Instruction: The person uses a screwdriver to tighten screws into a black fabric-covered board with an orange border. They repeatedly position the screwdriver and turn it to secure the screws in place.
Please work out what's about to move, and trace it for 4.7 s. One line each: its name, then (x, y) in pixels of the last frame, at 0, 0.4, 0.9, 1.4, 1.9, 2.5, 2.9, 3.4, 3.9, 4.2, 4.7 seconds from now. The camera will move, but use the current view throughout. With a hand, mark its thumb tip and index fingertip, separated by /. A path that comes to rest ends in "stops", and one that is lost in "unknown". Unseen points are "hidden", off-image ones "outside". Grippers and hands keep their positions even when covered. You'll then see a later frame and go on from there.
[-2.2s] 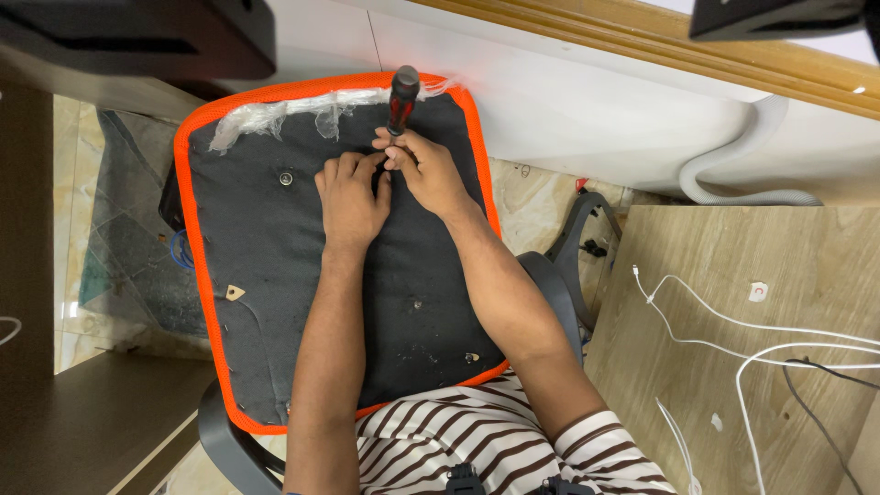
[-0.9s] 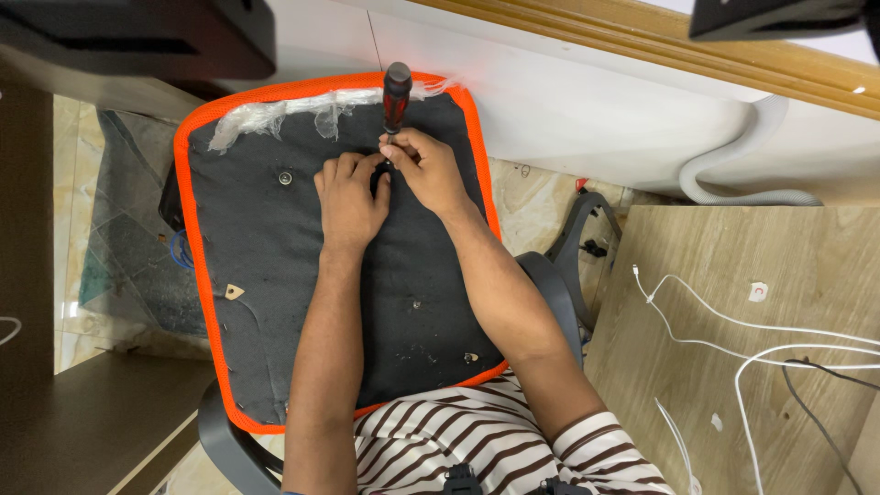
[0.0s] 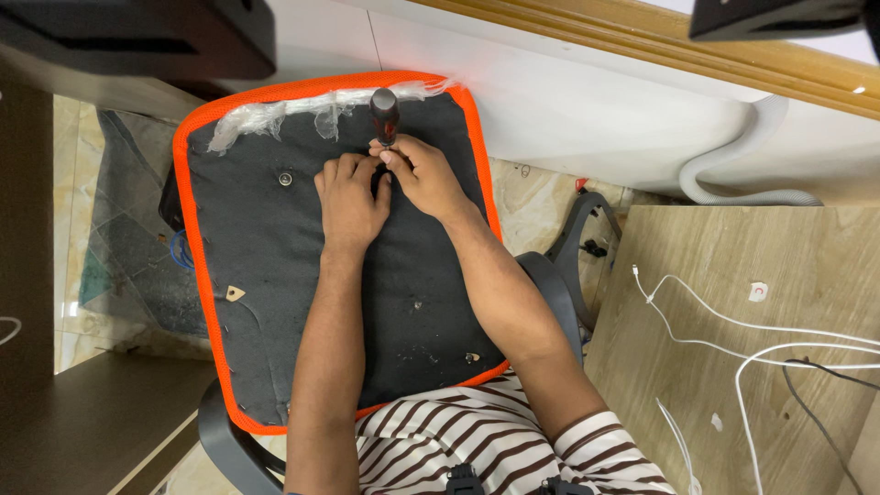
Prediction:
red and black screwdriver: (386, 129) (404, 114) (386, 127) (392, 125) (387, 117) (394, 119) (400, 112) (402, 115) (397, 116) (400, 117) (414, 117)

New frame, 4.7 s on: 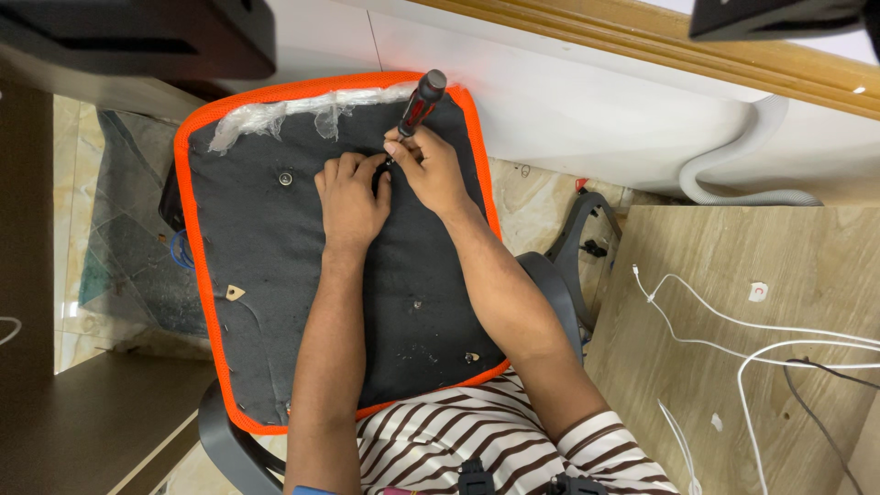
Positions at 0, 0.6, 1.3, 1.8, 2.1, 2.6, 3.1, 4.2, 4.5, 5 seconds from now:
red and black screwdriver: (415, 117) (342, 140) (341, 136) (270, 123) (253, 146) (251, 155) (253, 144) (262, 143) (299, 158) (333, 160)
left hand: (386, 175)/(383, 156) (386, 178)/(382, 160) (307, 178)/(287, 159) (299, 180)/(288, 173) (284, 180)/(273, 166) (283, 178)/(275, 171) (289, 181)/(278, 182) (290, 177)/(278, 181) (293, 176)/(284, 174) (297, 173)/(283, 185)
right hand: (388, 146)/(392, 139) (382, 153)/(386, 153) (373, 159)/(379, 156) (278, 150)/(271, 139) (267, 170)/(266, 159) (267, 172)/(265, 162) (272, 168)/(261, 154) (280, 162)/(273, 147) (305, 166)/(300, 156) (324, 171)/(319, 161)

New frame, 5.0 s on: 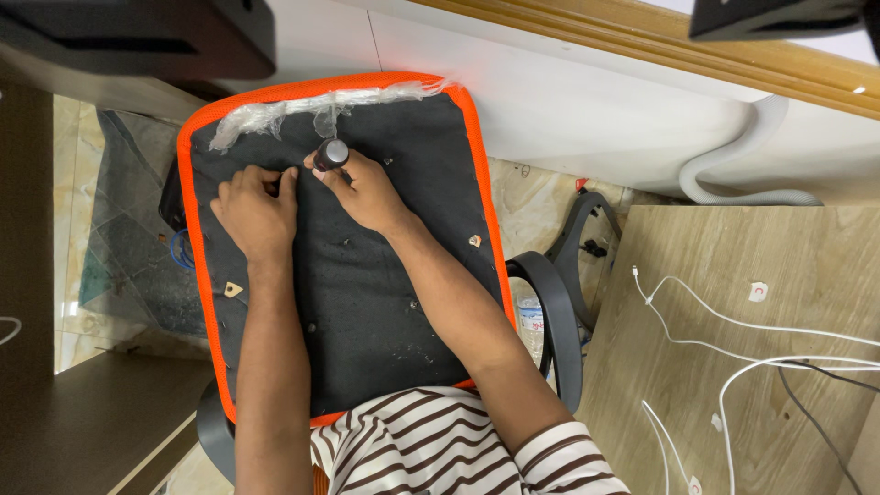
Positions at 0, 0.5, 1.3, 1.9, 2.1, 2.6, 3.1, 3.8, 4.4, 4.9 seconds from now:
red and black screwdriver: (326, 159) (352, 177) (343, 182) stops
left hand: (292, 173)/(278, 184) (290, 171)/(279, 172) (287, 183)/(275, 166) (291, 168)/(288, 164) (291, 167)/(286, 164) (301, 175)/(282, 162) (293, 163)/(283, 167) (291, 173)/(285, 164) (292, 175)/(286, 177) (287, 173)/(278, 167)

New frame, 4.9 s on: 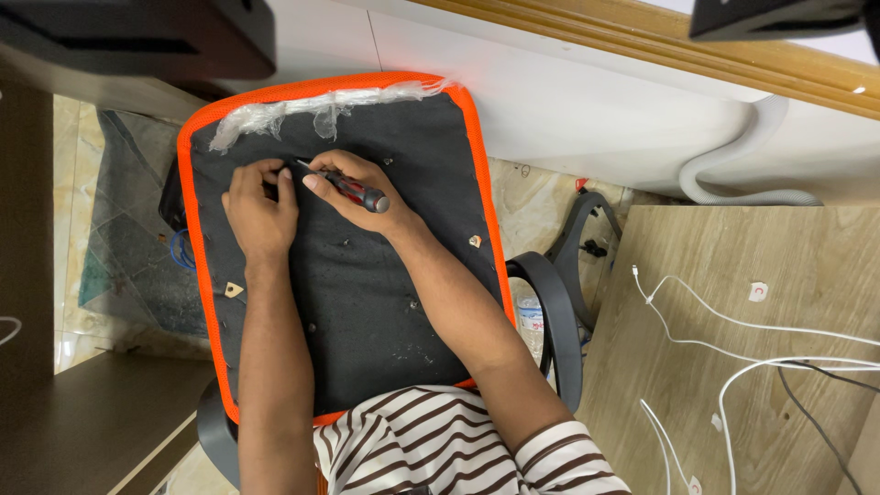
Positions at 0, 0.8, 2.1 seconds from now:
left hand: (288, 172)/(279, 166) (283, 171)/(283, 197) (293, 174)/(282, 169)

